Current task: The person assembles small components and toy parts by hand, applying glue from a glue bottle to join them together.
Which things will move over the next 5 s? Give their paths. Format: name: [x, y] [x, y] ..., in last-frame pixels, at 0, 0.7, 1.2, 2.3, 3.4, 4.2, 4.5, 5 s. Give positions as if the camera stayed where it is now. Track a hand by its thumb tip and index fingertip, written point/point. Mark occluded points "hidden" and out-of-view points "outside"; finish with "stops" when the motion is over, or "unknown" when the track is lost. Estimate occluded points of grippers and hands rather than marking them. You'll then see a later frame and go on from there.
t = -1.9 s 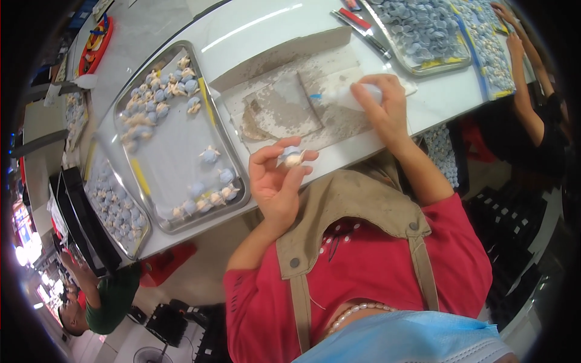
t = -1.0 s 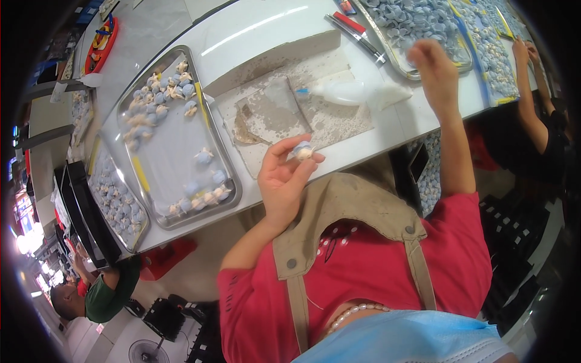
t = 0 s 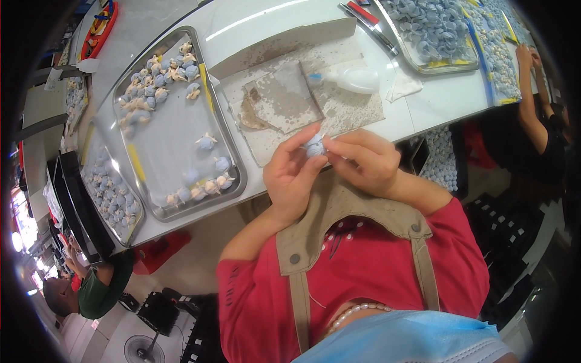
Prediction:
small blue and cream toy figure: [314, 145] [319, 141] [318, 144] [312, 140] [329, 156] [227, 144] [219, 148] [209, 155]
small blue plastic shell: [315, 150] [319, 144] [317, 147] [311, 143] [327, 160] [229, 143] hidden hidden
left hand: [321, 159]/[310, 129] [322, 155]/[314, 131] [323, 159]/[316, 136] [318, 151]/[306, 120] [325, 169]/[329, 149] [238, 150]/[227, 130] [205, 145]/[201, 138] [203, 148]/[201, 144]
right hand: [333, 152]/[331, 142] [339, 148]/[338, 139] [339, 151]/[337, 143] [330, 147]/[326, 134] [333, 166]/[315, 139] [318, 152]/[299, 133] [407, 234]/[379, 242] [411, 233]/[392, 234]

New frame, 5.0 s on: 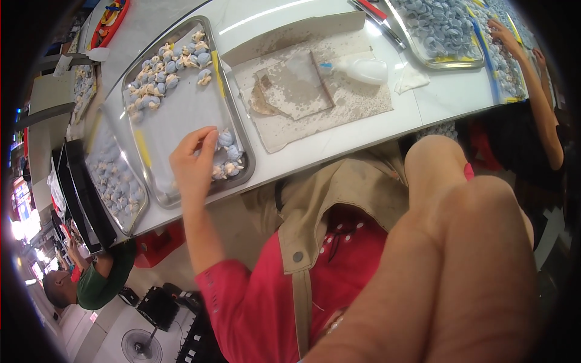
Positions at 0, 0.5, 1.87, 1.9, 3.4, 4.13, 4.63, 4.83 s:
white glue bottle with blue nozzle: [365, 70] [365, 70] [363, 76] [363, 77] [402, 111] [382, 129] [398, 122] [397, 122]
left hand: [212, 132]/[211, 129] [193, 96]/[190, 87] [329, 135]/[322, 110] [327, 134]/[321, 112] [331, 134]/[320, 110] [327, 142]/[317, 118] [327, 136]/[319, 117] [327, 137]/[319, 118]
right hand: [434, 184]/[415, 185] [450, 173]/[441, 178] [362, 89]/[369, 66] [361, 90]/[369, 68] [393, 121]/[404, 100] [371, 135]/[388, 116] [380, 128]/[399, 112] [378, 128]/[397, 112]

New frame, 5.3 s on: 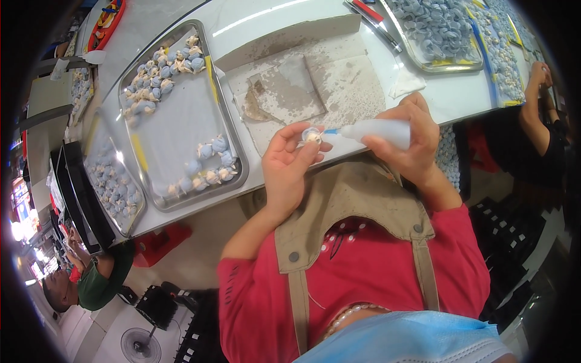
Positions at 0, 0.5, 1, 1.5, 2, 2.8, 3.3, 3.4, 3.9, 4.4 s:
white glue bottle with blue nozzle: [380, 132] [356, 80] [352, 72] stops
small blue and cream toy figure: [311, 136] [314, 136] [319, 139] [327, 133] [322, 134] [324, 141] [323, 142] [321, 142] [320, 145] [324, 150]
small blue plastic shell: hidden hidden hidden [417, 48] [337, 144] [324, 143] [323, 144] [321, 144] [321, 149] [324, 152]
left hand: [314, 144]/[307, 124] [307, 144]/[306, 122] [313, 145]/[313, 125] [326, 142]/[321, 122] [326, 150]/[318, 121] [328, 152]/[324, 128] [323, 150]/[322, 133] [321, 149]/[320, 133] [326, 158]/[319, 131] [323, 159]/[322, 135]
right hand: [368, 135]/[385, 119] [361, 74]/[365, 70] [421, 41]/[417, 32] [417, 50]/[412, 38] [344, 152]/[340, 130] [342, 147]/[343, 144] [338, 144]/[342, 145] [338, 141]/[341, 141] [336, 154]/[340, 148] [331, 156]/[328, 121]

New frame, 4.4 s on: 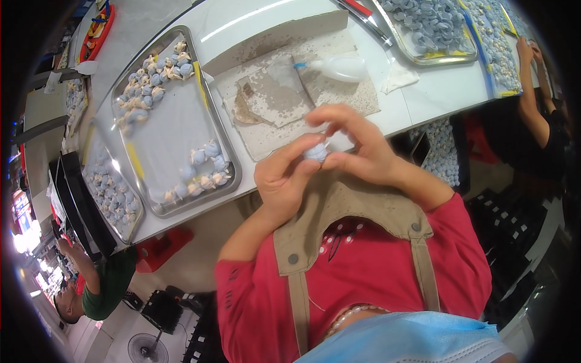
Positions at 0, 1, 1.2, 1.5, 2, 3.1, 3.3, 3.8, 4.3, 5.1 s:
white glue bottle with blue nozzle: [341, 68] [341, 68] [341, 68] [341, 68] [341, 68] [381, 106] [384, 123] [365, 144] [365, 143] [367, 135]
small blue and cream toy figure: [316, 152] [327, 162] [324, 163] [204, 138] [189, 160] stops
small blue plastic shell: [316, 154] [327, 165] [324, 165] [205, 138] hidden hidden hidden hidden hidden hidden
small blue and cream toy figure: hidden hidden hidden hidden [138, 120] [312, 134] [309, 137] [305, 142] stops
left hand: [315, 161]/[313, 137] [324, 173]/[328, 153] [320, 173]/[324, 152] [218, 144]/[207, 132] [145, 122]/[139, 116] [316, 139]/[313, 118] [315, 145]/[306, 121] [314, 151]/[303, 127] [312, 152]/[302, 128] [307, 147]/[300, 126]
right hand: [323, 158]/[318, 122] [329, 179]/[310, 148] [326, 175]/[305, 147] [327, 139]/[312, 109] [384, 78]/[376, 68] [380, 107]/[383, 90] [377, 126]/[389, 104] [354, 150]/[372, 126] [354, 147]/[372, 127] [356, 138]/[374, 121]

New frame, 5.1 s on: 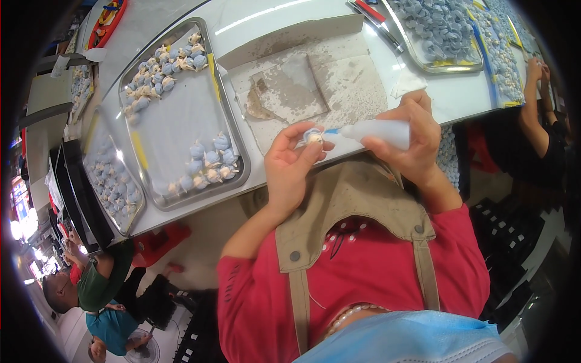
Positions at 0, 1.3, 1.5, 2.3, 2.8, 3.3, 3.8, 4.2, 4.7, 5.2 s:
white glue bottle with blue nozzle: [379, 133] [355, 74] stops
small blue and cream toy figure: [313, 138] [320, 129] [324, 127] [321, 141] [325, 144] [329, 154] [331, 155] [327, 153] [182, 155] [186, 157]
small blue plastic shell: hidden [402, 51] [341, 131] [322, 144] [325, 146] [329, 157] [331, 158] [327, 155] hidden hidden
left hand: [317, 144]/[311, 124] [324, 141]/[317, 116] [333, 145]/[321, 112] [330, 154]/[320, 127] [328, 153]/[323, 130] [328, 166]/[329, 139] [329, 167]/[333, 147] [327, 162]/[329, 144] [187, 142]/[179, 137] [149, 104]/[141, 92]
right hand: [367, 136]/[385, 121] [410, 60]/[407, 57] [357, 129]/[350, 124] [341, 146]/[338, 139] [340, 143]/[338, 126] [336, 166]/[317, 133] [338, 166]/[320, 140] [332, 167]/[316, 142] [368, 101]/[362, 87] [389, 71]/[388, 57]

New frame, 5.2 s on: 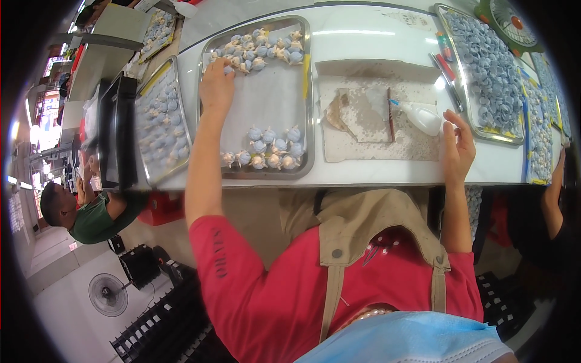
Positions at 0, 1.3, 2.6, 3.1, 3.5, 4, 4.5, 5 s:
white glue bottle with blue nozzle: [422, 119] [439, 141] [436, 174] [442, 172] [441, 171] [442, 132] [441, 124] [441, 124]
small blue and cream toy figure: [225, 68] [376, 156] [378, 161] [378, 161] [378, 161] [375, 158] [377, 158] [385, 151]
left hand: [231, 73]/[228, 60] [374, 156]/[375, 136] [380, 172]/[377, 149] [379, 169]/[375, 149] [379, 170]/[375, 151] [375, 167]/[373, 145] [377, 168]/[375, 145] [386, 172]/[382, 137]
right hand: [449, 124]/[451, 112] [441, 147]/[442, 136] [416, 180]/[437, 166] [422, 177]/[442, 165] [419, 175]/[438, 165] [436, 129]/[440, 125] [475, 99]/[478, 98] [423, 160]/[417, 155]

